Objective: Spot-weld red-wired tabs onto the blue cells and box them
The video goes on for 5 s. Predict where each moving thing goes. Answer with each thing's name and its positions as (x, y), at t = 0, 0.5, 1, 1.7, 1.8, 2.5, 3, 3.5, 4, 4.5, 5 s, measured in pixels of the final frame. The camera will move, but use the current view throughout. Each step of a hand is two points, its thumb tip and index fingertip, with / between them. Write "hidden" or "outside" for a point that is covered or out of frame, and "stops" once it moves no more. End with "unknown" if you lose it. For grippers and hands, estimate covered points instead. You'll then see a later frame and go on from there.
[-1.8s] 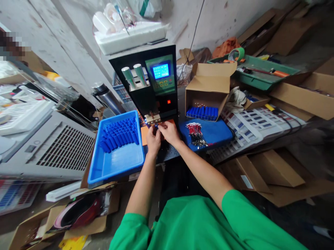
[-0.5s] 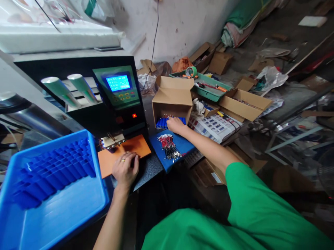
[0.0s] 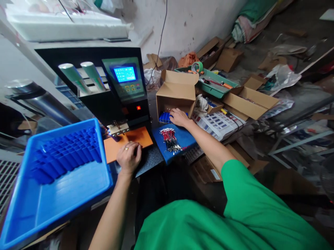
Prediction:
red-wired metal tab: hidden hidden hidden hidden hidden hidden hidden hidden (166, 132) (152, 147) (137, 152)
left hand: (139, 146)/(139, 145) (140, 147)/(139, 145) (139, 147)/(139, 145) (139, 147)/(139, 145) (139, 147)/(139, 145) (140, 147)/(139, 145) (140, 147)/(140, 145) (140, 147)/(140, 145) (140, 147)/(140, 146) (147, 147)/(147, 147) (136, 152)/(136, 155)
right hand: (170, 115)/(170, 115) (173, 113)/(169, 113) (172, 116)/(169, 117) (169, 121)/(169, 118) (169, 121)/(169, 118) (171, 120)/(169, 119) (169, 134)/(169, 137) (168, 125)/(171, 128) (164, 131)/(171, 136) (150, 139)/(154, 141) (135, 152)/(139, 152)

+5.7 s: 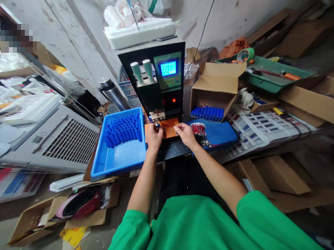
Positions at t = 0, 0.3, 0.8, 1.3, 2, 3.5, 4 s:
red-wired metal tab: (175, 127) (166, 123) (163, 122) (163, 122) (164, 126) (167, 127) (167, 124)
left hand: (161, 127)/(159, 126) (164, 127)/(162, 124) (163, 128)/(162, 123) (163, 128)/(162, 124) (164, 127)/(163, 124) (165, 134)/(167, 127) (164, 127)/(164, 127)
right hand: (173, 126)/(175, 128) (166, 119)/(168, 123) (161, 119)/(162, 122) (161, 120)/(162, 122) (165, 126)/(167, 128) (169, 125)/(170, 127) (168, 122)/(171, 126)

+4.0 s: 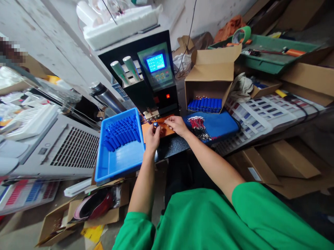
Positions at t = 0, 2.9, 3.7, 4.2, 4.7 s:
blue cylindrical cell: (156, 126) (159, 126) (194, 101) (196, 100) hidden
right hand: (163, 120)/(167, 124) (157, 125)/(159, 127) (196, 102)/(194, 99) (198, 102)/(196, 101) (190, 115)/(190, 115)

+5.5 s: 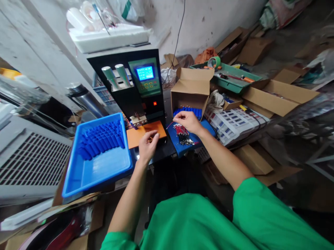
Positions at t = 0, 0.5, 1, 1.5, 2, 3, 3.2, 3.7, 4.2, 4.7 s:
blue cylindrical cell: (130, 123) (130, 123) (128, 127) (141, 132) stops
red-wired metal tab: (171, 124) (157, 137) (155, 136) (153, 131) (146, 128) (145, 128) (145, 128) (145, 129) (148, 131) (148, 131)
left hand: (158, 134)/(157, 132) (155, 136)/(155, 139) (136, 128)/(130, 123) (147, 131)/(147, 129) stops
right hand: (173, 119)/(174, 120) (157, 133)/(159, 132) (154, 134)/(157, 136) (153, 128)/(156, 130) (146, 125)/(147, 128) (143, 126)/(145, 128) (143, 126)/(145, 128) (145, 128)/(146, 129) (148, 131)/(151, 134) (149, 131)/(152, 134)

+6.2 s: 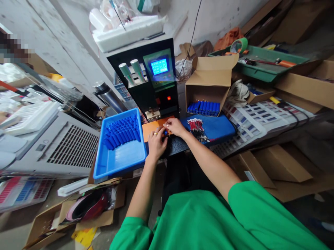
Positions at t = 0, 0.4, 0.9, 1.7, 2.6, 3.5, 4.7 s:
blue cylindrical cell: (164, 133) (157, 134) (156, 139) (156, 136) (158, 130) (152, 127) (156, 125)
red-wired metal tab: (164, 125) (164, 127) (165, 130) (163, 133) (167, 127) (162, 121) (160, 121)
left hand: (166, 137)/(165, 127) (161, 133)/(160, 129) (164, 138)/(160, 135) (164, 133)/(159, 132) (163, 131)/(158, 128) (158, 124)/(158, 127) (159, 126)/(159, 122)
right hand: (163, 124)/(166, 127) (164, 126)/(168, 129) (164, 125)/(168, 128) (161, 133)/(166, 135) (166, 123)/(170, 127) (163, 118)/(165, 122) (159, 117)/(163, 121)

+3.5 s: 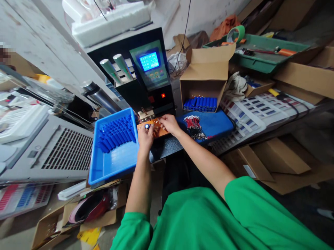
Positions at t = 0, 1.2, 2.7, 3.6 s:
right hand: (158, 118)/(160, 122) (154, 117)/(158, 121) (150, 119)/(155, 122) (151, 120)/(154, 122)

